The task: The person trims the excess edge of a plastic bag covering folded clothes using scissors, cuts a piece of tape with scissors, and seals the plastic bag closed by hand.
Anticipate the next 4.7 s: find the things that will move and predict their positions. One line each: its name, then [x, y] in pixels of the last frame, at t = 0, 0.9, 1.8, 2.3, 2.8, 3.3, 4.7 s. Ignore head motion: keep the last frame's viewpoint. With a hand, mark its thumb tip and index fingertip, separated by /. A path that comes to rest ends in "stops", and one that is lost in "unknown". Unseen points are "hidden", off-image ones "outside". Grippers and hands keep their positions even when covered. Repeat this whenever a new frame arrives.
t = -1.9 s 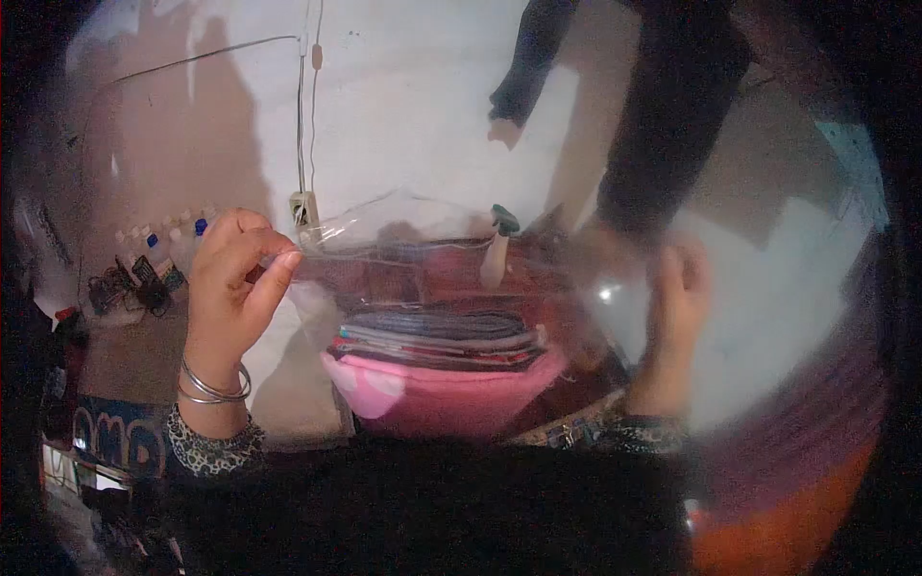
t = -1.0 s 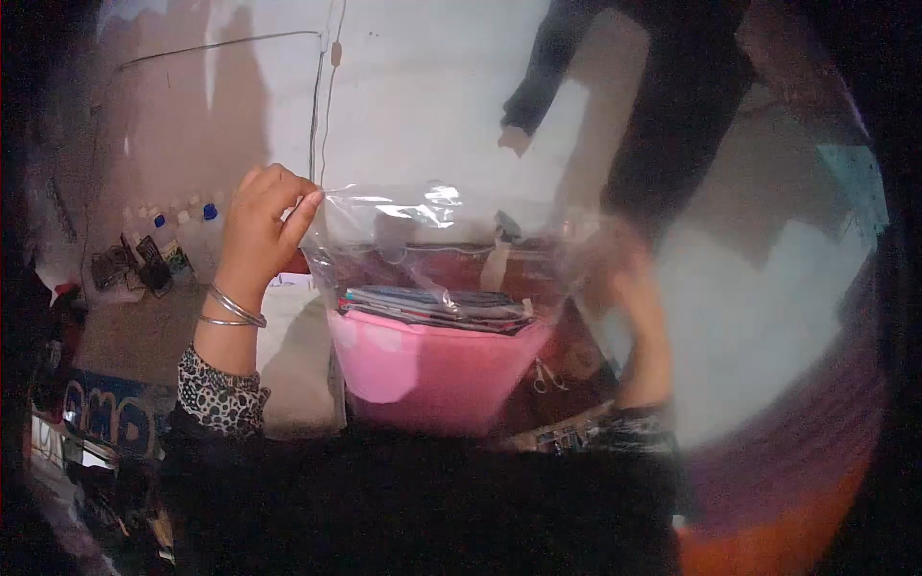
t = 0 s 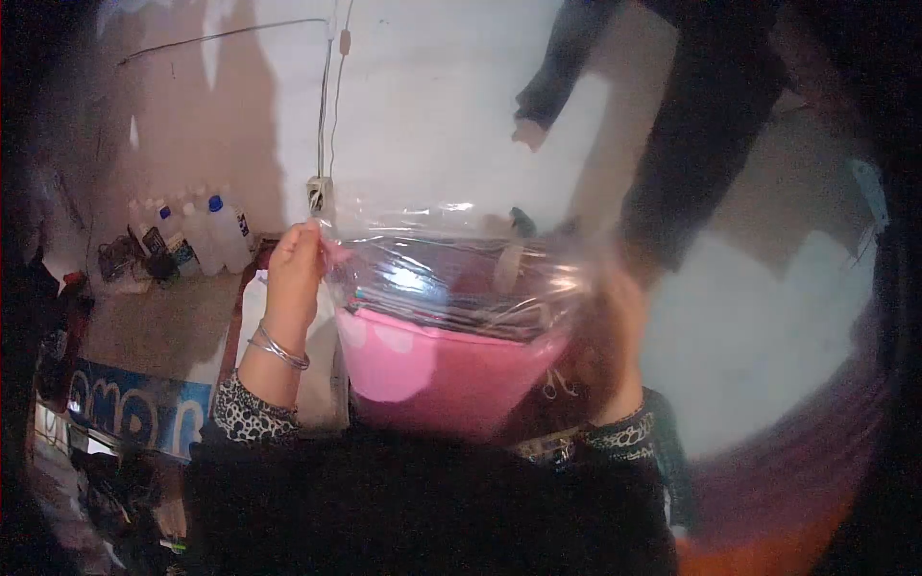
clear plastic bag of folded clothes: [444, 343] [459, 351] [467, 374] [467, 374] [502, 379] [499, 376] [506, 382]
white-handled scissors: [553, 382] [553, 382] [553, 382] [703, 390] [660, 346] [669, 340] [656, 329]
left hand: [315, 225]/[330, 233] [312, 230]/[306, 214] [449, 221]/[454, 192] [594, 271]/[563, 264] [657, 304]/[620, 315] [642, 294]/[607, 292] [650, 331]/[630, 298]
right hand: [600, 271]/[593, 265] [621, 300]/[632, 280] [556, 397]/[565, 380] [682, 411]/[676, 378] [678, 367]/[666, 348] [694, 367]/[680, 348] [669, 353]/[656, 318]

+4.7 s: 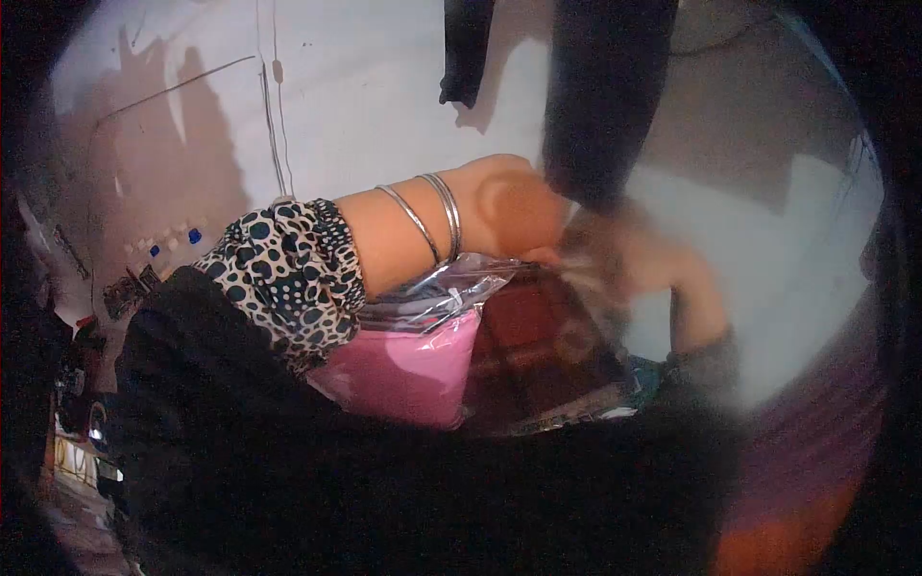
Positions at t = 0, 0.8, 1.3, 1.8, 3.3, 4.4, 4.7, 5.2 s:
clear plastic bag of folded clothes: [409, 343] [410, 343] [413, 340] [415, 332] [429, 320] [426, 316] [408, 322] [410, 318]
white-handled scissors: [562, 266] [553, 266] [540, 256] [530, 254] [542, 243] [527, 236] [504, 239] [498, 240]
left hand: [548, 268]/[522, 238] [520, 246]/[519, 237] [524, 239]/[519, 231] [530, 240]/[531, 223] [502, 220]/[491, 208] [516, 212]/[500, 198] [498, 219]/[486, 204] [474, 208]/[453, 202]
right hand: [606, 296]/[589, 261] [596, 292]/[592, 263] [572, 282]/[568, 255] [569, 274]/[570, 251] [587, 273]/[576, 242] [567, 265]/[563, 234] [542, 267]/[533, 241] [546, 262]/[539, 242]

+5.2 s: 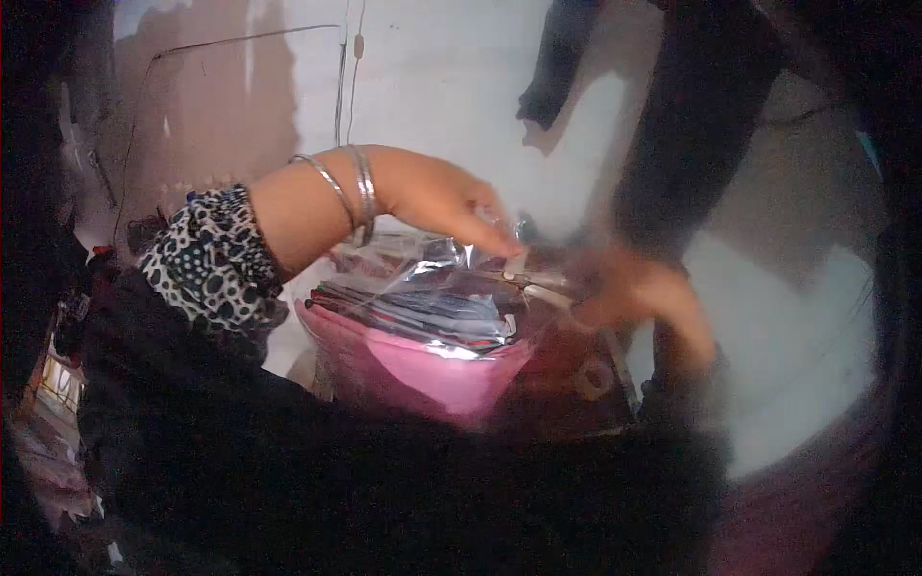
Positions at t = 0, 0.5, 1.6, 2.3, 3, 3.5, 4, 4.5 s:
clear plastic bag of folded clothes: [415, 343] [427, 340] [424, 350] [420, 338] [454, 340] [459, 334] [466, 339] [446, 340]
white-handled scissors: [530, 284] [537, 279] [519, 273] [463, 259] [487, 243] [458, 230] [426, 229] [416, 208]
left hand: [512, 244]/[491, 229] [484, 235]/[463, 219] [467, 233]/[462, 215] [470, 234]/[458, 208] [467, 202]/[450, 191] [479, 199]/[473, 184] [495, 191]/[498, 179] [493, 127]/[492, 113]
right hand: [576, 320]/[574, 295] [583, 315]/[568, 286] [557, 299]/[548, 246] [502, 293]/[502, 257] [537, 283]/[533, 259] [492, 266]/[476, 226] [461, 266]/[453, 225] [444, 240]/[451, 219]

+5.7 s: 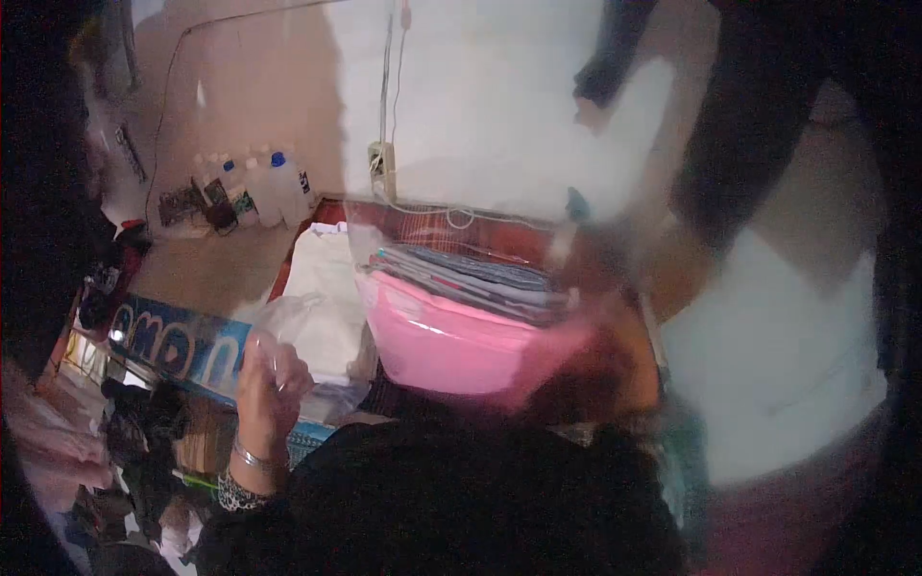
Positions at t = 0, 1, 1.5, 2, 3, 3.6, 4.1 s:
strip of clear plastic: [288, 331] [309, 431] [374, 412] [372, 428] [356, 435] [413, 441] [507, 456]
left hand: [252, 346]/[275, 351] [253, 405]/[271, 403] [347, 447]/[373, 412] [356, 438]/[376, 395] [367, 405]/[390, 401] [409, 435]/[422, 428] [466, 434]/[469, 433]
right hand: [600, 310]/[598, 312] [442, 426]/[424, 432] [389, 410]/[392, 382] [356, 435]/[372, 412] [351, 445]/[354, 437] [421, 476]/[420, 448] [554, 495]/[547, 480]

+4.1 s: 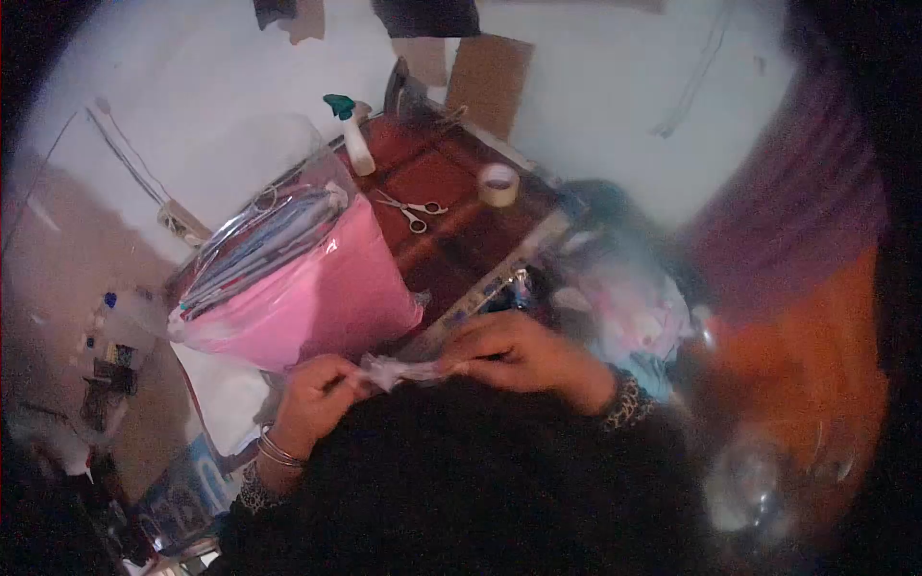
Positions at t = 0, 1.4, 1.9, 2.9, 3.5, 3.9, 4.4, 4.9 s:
strip of clear plastic: [395, 372] [179, 420] hidden hidden hidden hidden hidden hidden
left hand: [352, 379]/[358, 375] [191, 421]/[193, 429] [148, 354]/[145, 343] [273, 313]/[247, 263] [282, 301]/[249, 228] [280, 289]/[255, 230] [238, 327]/[215, 294] [215, 327]/[203, 275]
right hand: [462, 376]/[443, 367] [322, 420]/[307, 395] [347, 379]/[335, 360] [272, 278]/[266, 221] [212, 162]/[200, 125] [238, 239]/[235, 227] [273, 275]/[245, 256] [276, 307]/[237, 280]

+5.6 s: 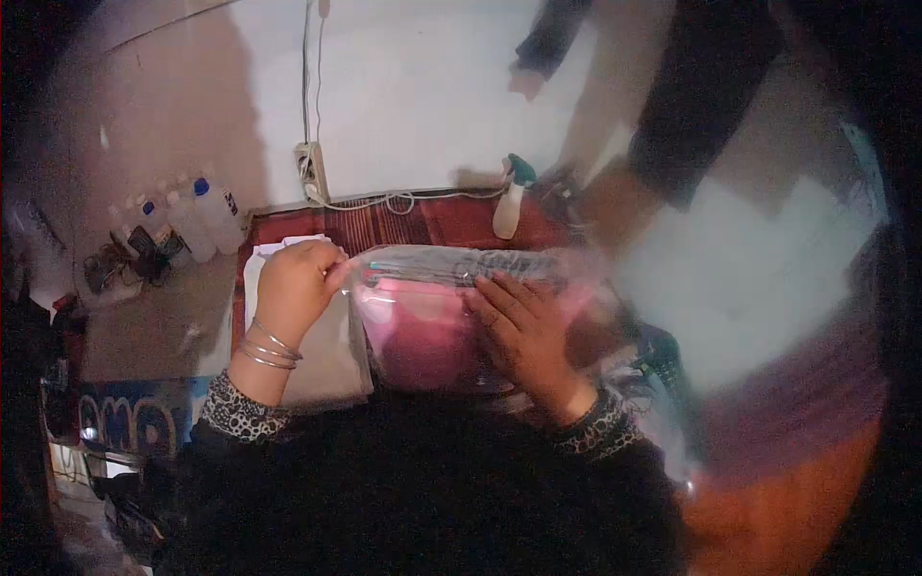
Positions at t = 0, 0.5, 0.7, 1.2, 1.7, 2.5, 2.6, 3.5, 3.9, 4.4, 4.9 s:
clear plastic bag of folded clothes: [458, 310] [474, 312] [479, 315] [484, 314] [492, 318] [490, 324] [490, 326] [491, 325] [482, 324] [484, 339] [473, 335]
left hand: [342, 268]/[338, 258] [475, 338]/[494, 291] [467, 331]/[492, 298] [467, 322]/[488, 298] [472, 316]/[489, 295] [475, 313]/[490, 299] [472, 313]/[487, 300] [466, 346]/[474, 310] [462, 354]/[476, 319] [473, 386]/[492, 350] [479, 379]/[490, 351]
right hand: [485, 323]/[473, 293] [494, 350]/[491, 314] [592, 298]/[614, 263] [588, 276]/[585, 242] [584, 264]/[583, 239] [600, 291]/[588, 285] [607, 300]/[596, 295] [559, 405]/[563, 391] [565, 413]/[567, 403] [581, 406]/[572, 404] [627, 375]/[629, 370]

